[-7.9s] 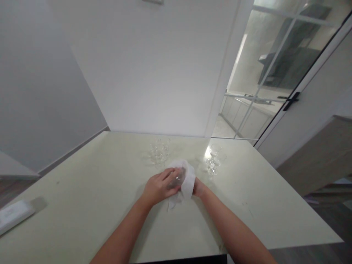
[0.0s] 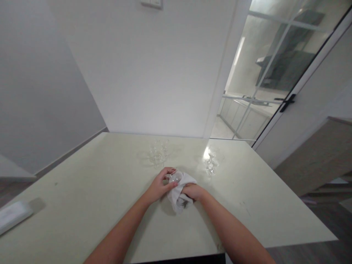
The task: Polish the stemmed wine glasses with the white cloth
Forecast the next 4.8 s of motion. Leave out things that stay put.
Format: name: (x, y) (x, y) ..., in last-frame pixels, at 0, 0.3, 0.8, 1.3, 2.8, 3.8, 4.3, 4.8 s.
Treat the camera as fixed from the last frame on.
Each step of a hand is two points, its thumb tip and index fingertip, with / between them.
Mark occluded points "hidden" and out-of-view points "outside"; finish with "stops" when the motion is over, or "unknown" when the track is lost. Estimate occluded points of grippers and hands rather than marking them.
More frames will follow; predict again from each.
left hand: (177, 183)/(176, 174) (173, 180)/(173, 167) (169, 176)/(169, 164) (172, 178)/(171, 166) (174, 182)/(172, 169) stops

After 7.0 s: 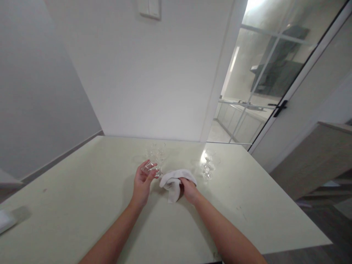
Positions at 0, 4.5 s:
clear stemmed wine glass: (156, 172) (214, 179)
left hand: (155, 171)/(149, 161) (163, 173)/(163, 170)

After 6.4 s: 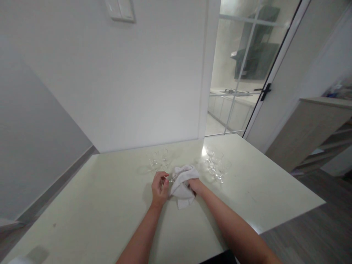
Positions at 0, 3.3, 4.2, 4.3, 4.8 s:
white cloth: (183, 184) (191, 190) (184, 195) stops
left hand: (167, 179)/(168, 178) (173, 177)/(168, 180) (176, 183)/(174, 174) (175, 182)/(174, 174) (172, 179)/(173, 171)
right hand: (183, 177)/(180, 174) (188, 173)/(184, 178) (178, 193)/(176, 190) stops

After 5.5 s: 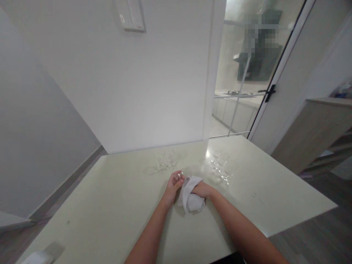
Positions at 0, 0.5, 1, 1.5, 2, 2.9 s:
white cloth: (191, 195) (189, 194) (192, 183) (192, 186) (194, 189) hidden
clear stemmed wine glass: (183, 180) (181, 179) (175, 174) (182, 177) (183, 180) (192, 180)
left hand: (182, 181)/(181, 172) (180, 179)/(179, 171) (170, 173)/(167, 167) (186, 184)/(176, 169) (187, 184)/(177, 170) (192, 190)/(196, 187)
right hand: (184, 190)/(181, 188) (186, 185)/(182, 185) (193, 174)/(190, 173) (191, 180)/(186, 179) (189, 182)/(184, 179) unknown

